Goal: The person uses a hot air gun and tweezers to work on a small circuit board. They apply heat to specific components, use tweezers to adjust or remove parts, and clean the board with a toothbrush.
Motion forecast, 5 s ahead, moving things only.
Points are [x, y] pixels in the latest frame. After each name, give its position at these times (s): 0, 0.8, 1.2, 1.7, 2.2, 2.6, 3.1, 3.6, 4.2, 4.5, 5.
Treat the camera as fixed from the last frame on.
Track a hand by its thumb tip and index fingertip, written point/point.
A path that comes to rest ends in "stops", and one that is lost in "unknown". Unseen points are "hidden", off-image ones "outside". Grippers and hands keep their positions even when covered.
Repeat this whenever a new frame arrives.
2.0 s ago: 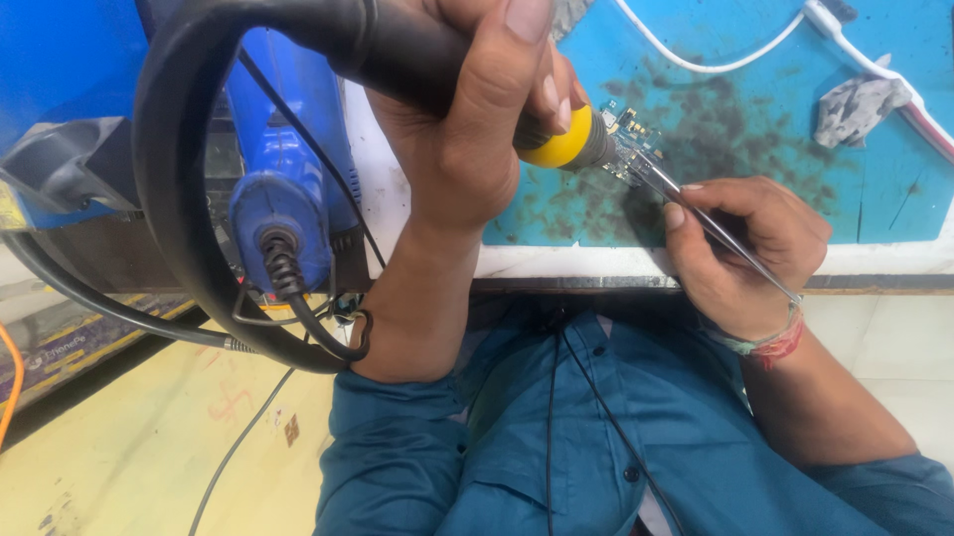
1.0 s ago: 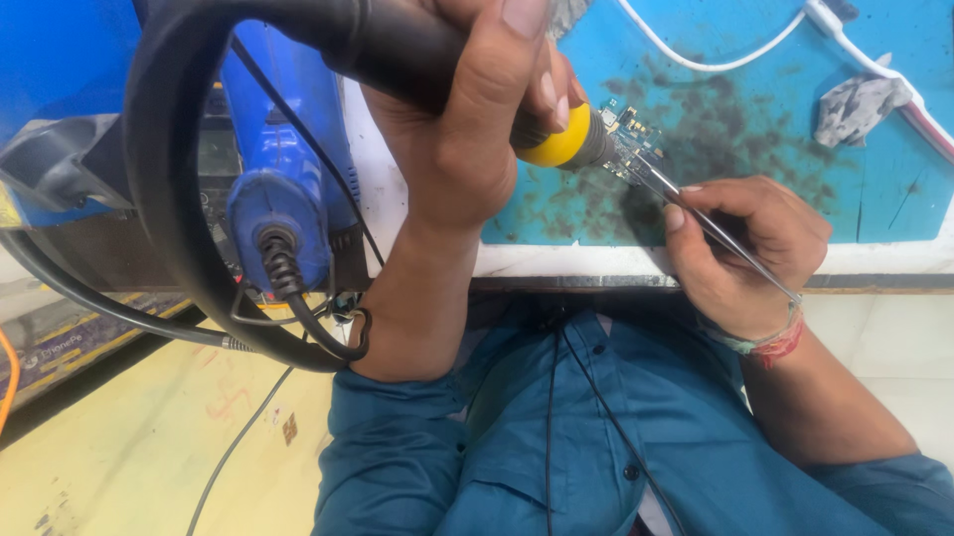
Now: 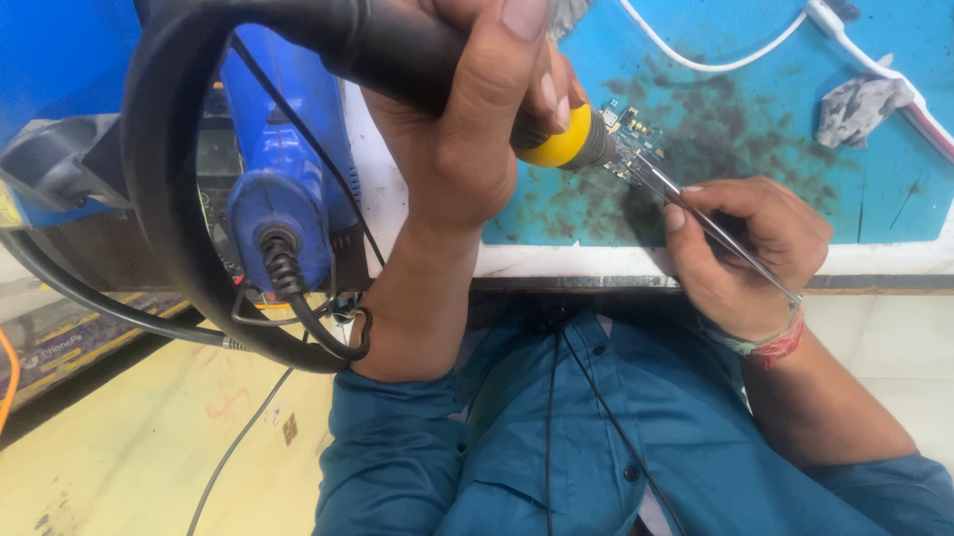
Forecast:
black and yellow hot air gun: [438, 71] [438, 73] [436, 76] [428, 77] [428, 81] [427, 84] [428, 86] [435, 83] [462, 80] stops
left hand: outside/[528, 76] outside/[528, 78] outside/[520, 80] outside/[515, 84] outside/[516, 86] outside/[510, 83] outside/[514, 88] [531, 1]/[528, 98] [550, 35]/[548, 92] stops

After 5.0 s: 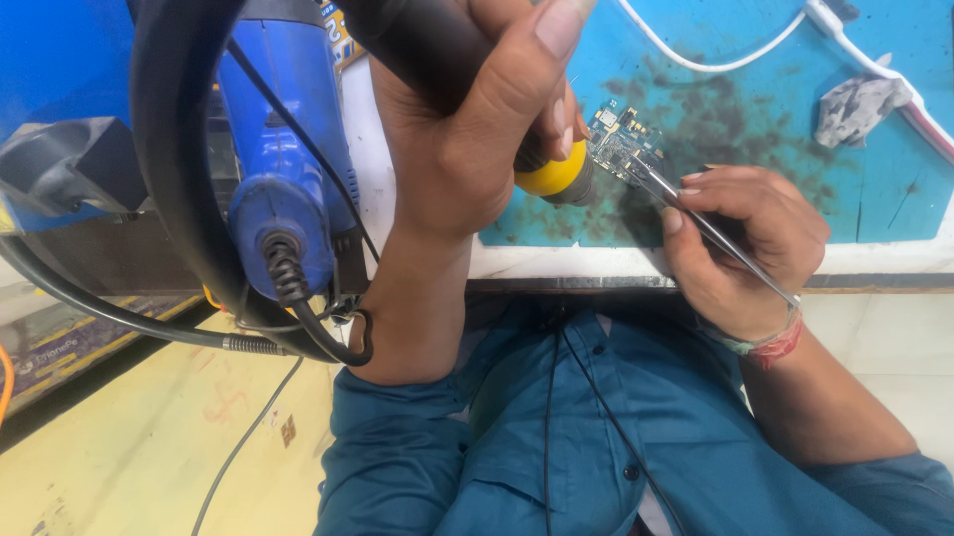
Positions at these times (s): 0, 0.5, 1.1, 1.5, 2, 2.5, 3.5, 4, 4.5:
black and yellow hot air gun: [461, 71] [456, 71] [457, 71] [457, 71] [444, 62] [429, 73] [416, 75] [439, 67] [446, 72]
metal tweezers: [710, 229] [709, 229] [710, 229] [710, 230] [712, 181] [690, 172] [731, 210] stops
left hand: [554, 30]/[546, 90] [555, 24]/[547, 92] [552, 29]/[544, 90] [554, 29]/[546, 89] [542, 17]/[535, 80] [526, 34]/[530, 80] outside/[509, 62] outside/[522, 58] outside/[529, 50]
right hand: [675, 207]/[692, 194] [674, 206]/[691, 193] [673, 205]/[690, 195] [674, 206]/[690, 196] [683, 196]/[689, 151] [642, 207]/[668, 151] [697, 192]/[715, 166] [687, 185]/[704, 163] [685, 189]/[704, 168]

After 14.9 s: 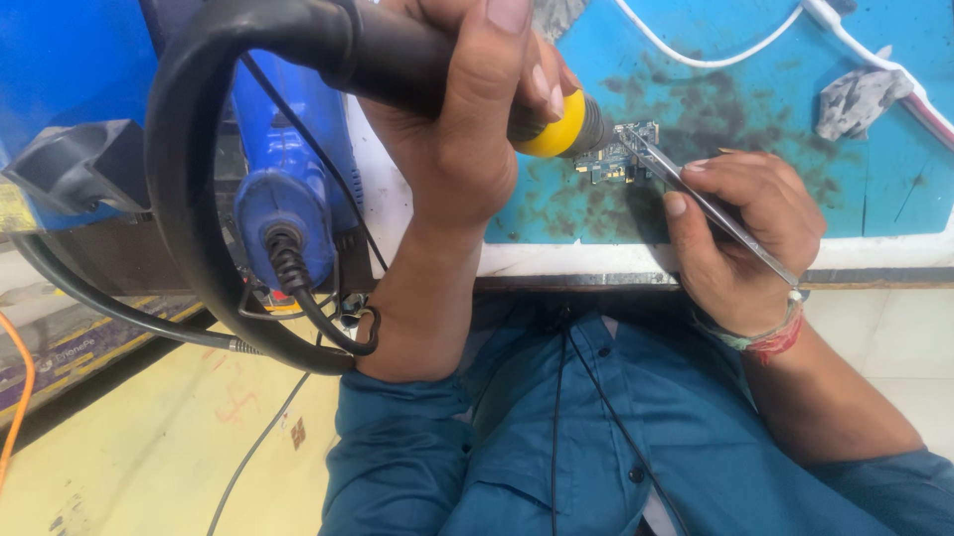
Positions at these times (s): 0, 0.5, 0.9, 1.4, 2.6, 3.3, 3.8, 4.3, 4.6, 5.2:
black and yellow hot air gun: [434, 77] [433, 78] [432, 79] [430, 77] [260, 429] [49, 252] [80, 225] [89, 194] [104, 206] [90, 224]
metal tweezers: [715, 210] [715, 211] [717, 211] [716, 210] [731, 218] [731, 229] [721, 216] stops
left hand: outside/[516, 63] outside/[517, 72] outside/[517, 69] outside/[514, 65] outside/[179, 492] outside/[26, 257] [62, 292]/[65, 227] [66, 253]/[65, 201] [97, 362]/[126, 259] [113, 382]/[211, 296]
right hand: [678, 189]/[696, 175] [676, 188]/[695, 175] [676, 190]/[698, 175] [679, 189]/[698, 176] [700, 204]/[712, 192] [695, 210]/[701, 193] stops

